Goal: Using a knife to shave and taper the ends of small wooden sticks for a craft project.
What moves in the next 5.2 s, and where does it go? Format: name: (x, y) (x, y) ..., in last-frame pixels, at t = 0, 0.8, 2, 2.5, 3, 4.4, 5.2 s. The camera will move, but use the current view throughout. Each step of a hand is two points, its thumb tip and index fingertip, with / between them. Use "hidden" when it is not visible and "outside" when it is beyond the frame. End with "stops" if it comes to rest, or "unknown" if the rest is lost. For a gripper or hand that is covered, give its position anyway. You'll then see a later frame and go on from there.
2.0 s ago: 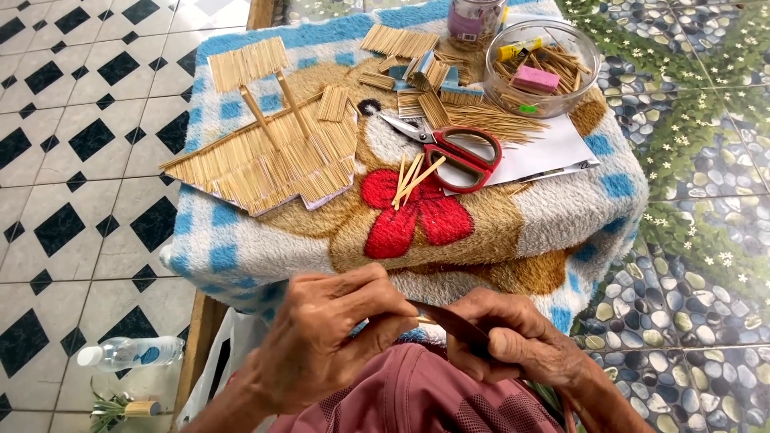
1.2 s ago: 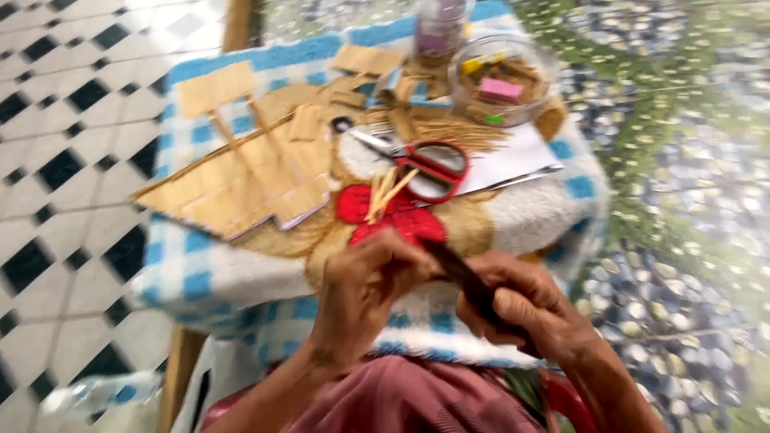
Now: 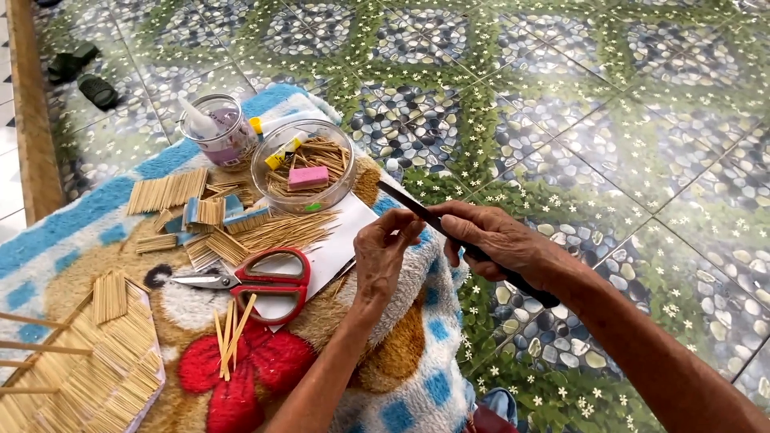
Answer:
dark-bladed knife: (460, 239) (390, 321) outside outside outside outside outside
small wooden stick: hidden (354, 312) outside outside outside outside outside
left hand: (423, 218)/(425, 219) (348, 317)/(352, 324) outside outside outside outside outside
right hand: (448, 211)/(421, 217) (400, 314)/(367, 312) outside outside outside outside outside

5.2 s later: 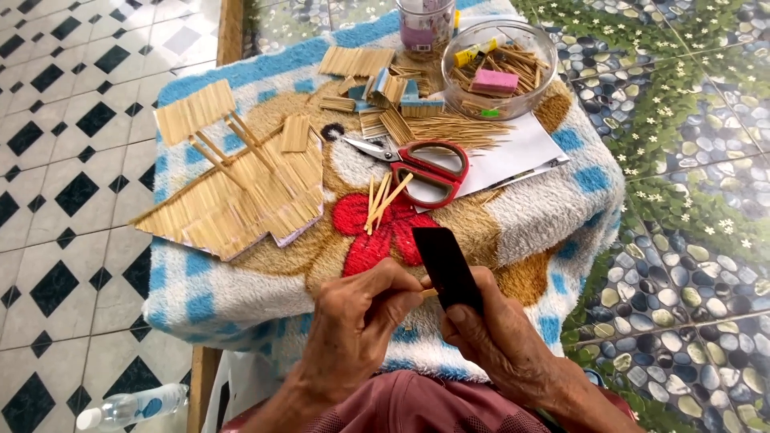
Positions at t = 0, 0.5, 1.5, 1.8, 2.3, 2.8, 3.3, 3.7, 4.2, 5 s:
dark-bladed knife: (457, 285) (454, 291) (665, 128) (656, 127) (648, 126) (655, 135) (665, 132) (647, 133) (652, 127) (569, 389)
small wooden stick: (427, 292) (427, 299) hidden hidden (635, 147) (639, 153) (644, 151) (643, 149) (640, 145) (505, 342)
left hand: (424, 292)/(416, 305) (424, 301)/(417, 309) (650, 142)/(644, 147) (648, 139)/(646, 145) (583, 125)/(666, 49) (605, 116)/(712, 57) (617, 123)/(729, 64) (631, 132)/(765, 0) (642, 96)/(665, 17) (463, 331)/(473, 323)
right hand: (455, 310)/(437, 283) (454, 315)/(425, 282) (680, 163)/(663, 142) (687, 162)/(669, 144) (675, 159)/(652, 136) (661, 155)/(654, 153) (670, 151)/(657, 132) (663, 158)/(651, 155) (665, 162)/(650, 151) (554, 353)/(481, 329)

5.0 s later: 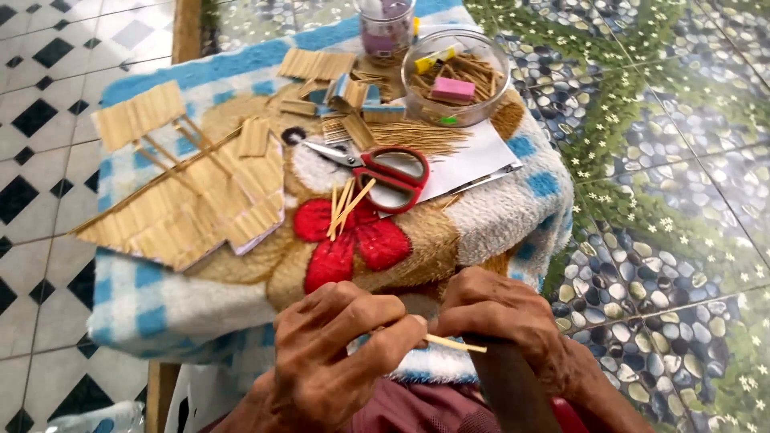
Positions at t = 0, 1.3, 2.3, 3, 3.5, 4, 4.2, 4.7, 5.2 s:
dark-bladed knife: (511, 385) (404, 353) (396, 347) (403, 332) (389, 336) (358, 308) (362, 321) (360, 320) (357, 329)
small wooden stick: (451, 344) (364, 387) (359, 376) (365, 367) (369, 364) (366, 274) (359, 285) (358, 283) (356, 302)
left hand: (411, 334)/(423, 326) (329, 399)/(332, 399) (325, 382)/(331, 377) (320, 379)/(323, 380) (325, 371)/(327, 373) (348, 367)/(370, 356) (362, 354)/(372, 357) (362, 346)/(364, 343) (359, 361)/(361, 365)
right hand: (496, 352)/(433, 331) (405, 380)/(376, 353) (397, 369)/(379, 333) (405, 360)/(388, 331) (391, 360)/(373, 319) (384, 331)/(369, 272) (381, 334)/(373, 276) (376, 344)/(366, 291) (380, 357)/(365, 295)

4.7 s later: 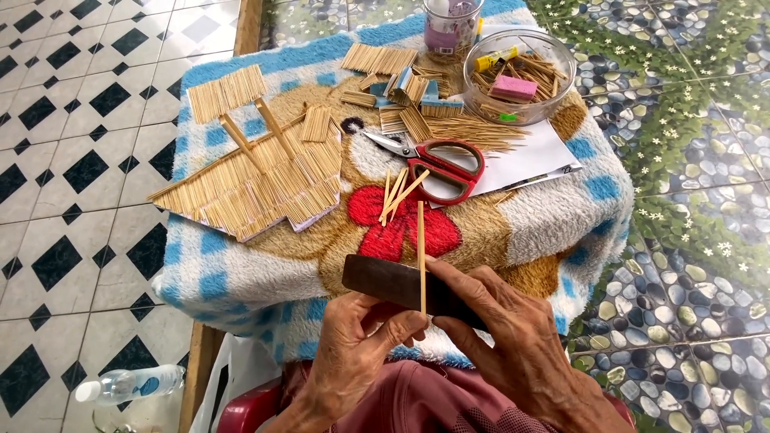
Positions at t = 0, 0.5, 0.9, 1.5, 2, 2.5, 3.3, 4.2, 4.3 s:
dark-bladed knife: (423, 291) (422, 298) (426, 294) (430, 291) (449, 267) (589, 190) (439, 175) (660, 175) (654, 154)
small wooden stick: (422, 257) (421, 274) (426, 270) (429, 273) (443, 265) (470, 268) (382, 263) (394, 299) (403, 300)
thin wooden sliver: hidden hidden hidden hidden hidden (571, 219) (427, 211) (640, 211) (636, 195)
left hand: (423, 316)/(424, 315) (422, 328)/(422, 333) (409, 318)/(419, 335) (410, 319)/(417, 325) (423, 306)/(418, 319) (463, 316)/(456, 330) (361, 295)/(366, 298) (370, 320)/(372, 317) (376, 321)/(378, 323)
right hand: (437, 316)/(433, 263) (442, 327)/(432, 266) (446, 318)/(431, 268) (446, 320)/(442, 258) (464, 299)/(457, 245) (590, 219)/(603, 174) (463, 205)/(445, 168) (675, 219)/(677, 176) (666, 211)/(668, 165)

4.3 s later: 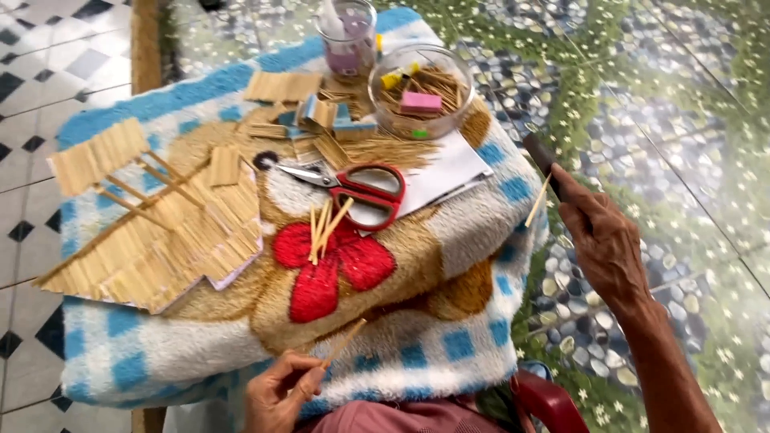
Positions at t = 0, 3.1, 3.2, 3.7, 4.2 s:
dark-bladed knife: (545, 162) (265, 359) (281, 329) (269, 426) outside
small wooden stick: (344, 343) hidden (190, 377) (242, 377) (255, 412)
left hand: (319, 373)/(322, 373) (205, 427)/(204, 414) (198, 427)/(196, 416) outside outside
right hand: (565, 212)/(559, 171) (292, 394)/(267, 353) (297, 376)/(280, 331) outside/(263, 375) outside

